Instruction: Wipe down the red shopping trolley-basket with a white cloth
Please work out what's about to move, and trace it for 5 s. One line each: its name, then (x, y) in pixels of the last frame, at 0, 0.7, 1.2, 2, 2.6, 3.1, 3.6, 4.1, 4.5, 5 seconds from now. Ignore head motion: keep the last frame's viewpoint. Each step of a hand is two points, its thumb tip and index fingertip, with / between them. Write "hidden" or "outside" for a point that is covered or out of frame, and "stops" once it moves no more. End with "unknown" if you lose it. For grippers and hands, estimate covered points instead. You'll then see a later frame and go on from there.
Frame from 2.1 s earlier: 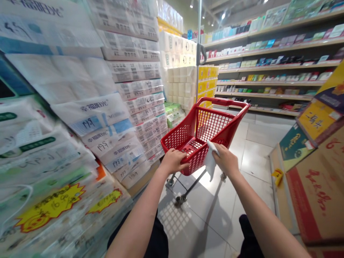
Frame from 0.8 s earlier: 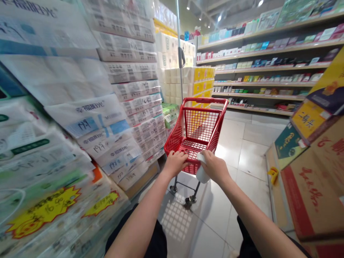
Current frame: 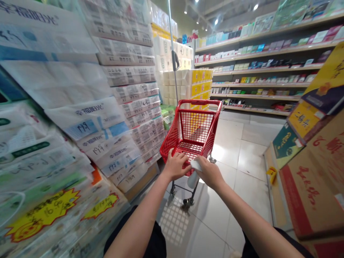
red shopping trolley-basket: (191, 137) (191, 137) (191, 138) (204, 140) (210, 140) (210, 140) (211, 140) (213, 140) (214, 140) (210, 139)
white cloth: (195, 171) (198, 164) (203, 156) (215, 160) (207, 171) (207, 173) (219, 163) (215, 167) (210, 175) (226, 166)
left hand: (192, 166)/(189, 163) (194, 168)/(188, 166) (195, 170)/(186, 168) (197, 171)/(188, 171) (199, 170)/(192, 170) (203, 171)/(198, 172) (208, 174)/(200, 172) (196, 168)/(192, 160) (199, 168)/(193, 161) (203, 167)/(204, 162)
right hand: (195, 168)/(195, 161) (200, 159)/(195, 151) (206, 152)/(201, 145) (217, 155)/(212, 147) (210, 166)/(203, 157) (209, 169)/(204, 160) (222, 159)/(217, 149) (215, 163)/(214, 154) (212, 172)/(210, 164) (228, 160)/(223, 154)

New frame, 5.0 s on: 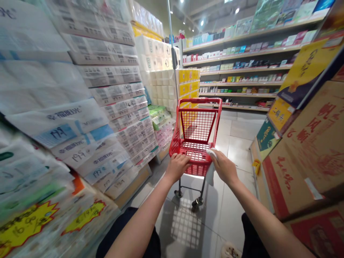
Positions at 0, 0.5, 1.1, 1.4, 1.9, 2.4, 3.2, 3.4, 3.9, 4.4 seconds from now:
red shopping trolley-basket: (196, 137) (185, 137) (181, 136) (182, 136) stops
white cloth: (211, 162) (193, 168) (193, 166) (188, 168) (198, 166) (209, 161) (209, 162) (206, 163) (199, 167) (199, 167)
left hand: (191, 165)/(192, 159) (183, 165)/(185, 159) (182, 166)/(183, 163) (183, 165)/(183, 163) (187, 165)/(185, 162) (186, 164)/(185, 162) (187, 165)/(185, 162) (189, 165)/(187, 162) (188, 166)/(186, 163) (192, 165)/(191, 163)
right hand: (212, 156)/(209, 151) (198, 168)/(194, 156) (196, 167)/(194, 153) (195, 169)/(190, 156) (203, 165)/(201, 152) (214, 160)/(211, 148) (215, 159)/(212, 147) (211, 161)/(208, 149) (206, 165)/(199, 153) (205, 167)/(202, 153)

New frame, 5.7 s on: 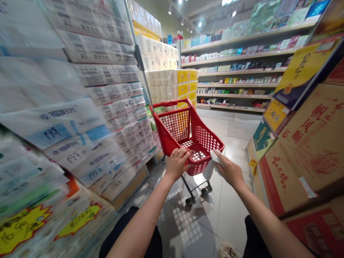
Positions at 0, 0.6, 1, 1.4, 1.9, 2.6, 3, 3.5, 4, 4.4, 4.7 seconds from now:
red shopping trolley-basket: (185, 135) (197, 140) (199, 143) (196, 145) (191, 149) (189, 154) stops
white cloth: (211, 163) (218, 176) (240, 175) (234, 180) (235, 177) (244, 176) (240, 167) (248, 169) (243, 166) (246, 167) (249, 167)
left hand: (191, 165)/(192, 155) (215, 171)/(211, 162) (221, 162)/(213, 156) (222, 165)/(214, 159) (223, 166)/(217, 159) (225, 169)/(224, 162) (227, 167)/(228, 158) (228, 169)/(229, 159) (225, 167)/(229, 159) (228, 172)/(227, 161) (228, 172)/(227, 162)
right hand: (217, 163)/(214, 151) (224, 175)/(218, 161) (246, 171)/(240, 157) (241, 176)/(238, 162) (246, 173)/(244, 158) (251, 173)/(248, 159) (238, 175)/(234, 159) (239, 175)/(237, 159) (244, 173)/(239, 159) (251, 171)/(247, 158) (251, 170)/(250, 161)

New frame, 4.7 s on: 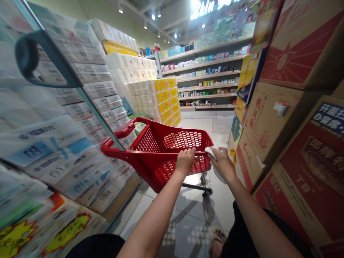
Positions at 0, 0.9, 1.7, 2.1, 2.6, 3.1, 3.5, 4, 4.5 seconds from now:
white cloth: (211, 153) (214, 159) (212, 152) (197, 155) (195, 158) (215, 155) (193, 159) (212, 153) (208, 152)
left hand: (197, 160)/(195, 152) (196, 159)/(195, 149) (187, 158)/(185, 153) (190, 155)/(189, 153) (190, 157)/(189, 154) (191, 158)/(187, 154) (189, 156)/(187, 154) (190, 158)/(188, 154) (190, 159)/(188, 155)
right hand: (212, 154)/(211, 148) (213, 160)/(212, 147) (212, 156)/(214, 145) (200, 162)/(198, 147) (199, 163)/(197, 149) (216, 155)/(216, 145) (197, 163)/(194, 150) (212, 157)/(212, 146) (209, 158)/(208, 146)

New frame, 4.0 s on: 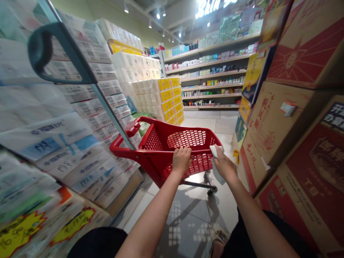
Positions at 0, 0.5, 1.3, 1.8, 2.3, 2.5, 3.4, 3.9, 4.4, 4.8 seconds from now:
white cloth: (215, 153) (211, 152) (210, 156) (187, 163) (210, 155) (187, 164) (208, 156) (196, 159) (190, 164) (210, 158)
left hand: (193, 158)/(191, 153) (193, 159)/(191, 154) (187, 156)/(188, 150) (182, 152)/(181, 150) (183, 157)/(181, 150) (178, 155)/(178, 150) (177, 158)/(174, 151) (176, 158)/(174, 151) (176, 157)/(179, 151) (177, 159)/(177, 153)
right hand: (215, 157)/(216, 145) (212, 158)/(211, 145) (210, 158)/(210, 144) (189, 163)/(187, 147) (209, 155)/(209, 145) (190, 163)/(188, 149) (206, 157)/(208, 147) (197, 161)/(196, 147) (191, 166)/(190, 150) (209, 158)/(210, 146)

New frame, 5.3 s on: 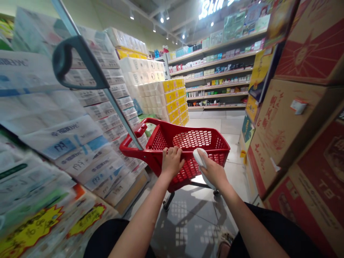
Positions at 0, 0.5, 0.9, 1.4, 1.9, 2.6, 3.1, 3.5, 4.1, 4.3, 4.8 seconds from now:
red shopping trolley-basket: (178, 151) (178, 152) (178, 151) (179, 151) (179, 150) (176, 149) (169, 151) stops
white cloth: (200, 161) (196, 164) (207, 158) (189, 161) (188, 157) (161, 153) (158, 155) (150, 153) (156, 153) (150, 155) (155, 156)
left hand: (183, 159)/(182, 153) (184, 159)/(183, 154) (183, 160)/(183, 154) (188, 158)/(188, 149) (194, 160)/(191, 151) (160, 156)/(165, 149) (156, 160)/(160, 150) (149, 159)/(149, 146) (151, 161)/(155, 149) (146, 160)/(151, 148) (149, 162)/(154, 150)
right hand: (202, 166)/(201, 150) (198, 167)/(197, 150) (207, 161)/(207, 147) (189, 165)/(190, 149) (187, 167)/(192, 147) (201, 163)/(194, 150) (197, 166)/(187, 153) (194, 168)/(185, 154) (191, 171)/(183, 156) stops

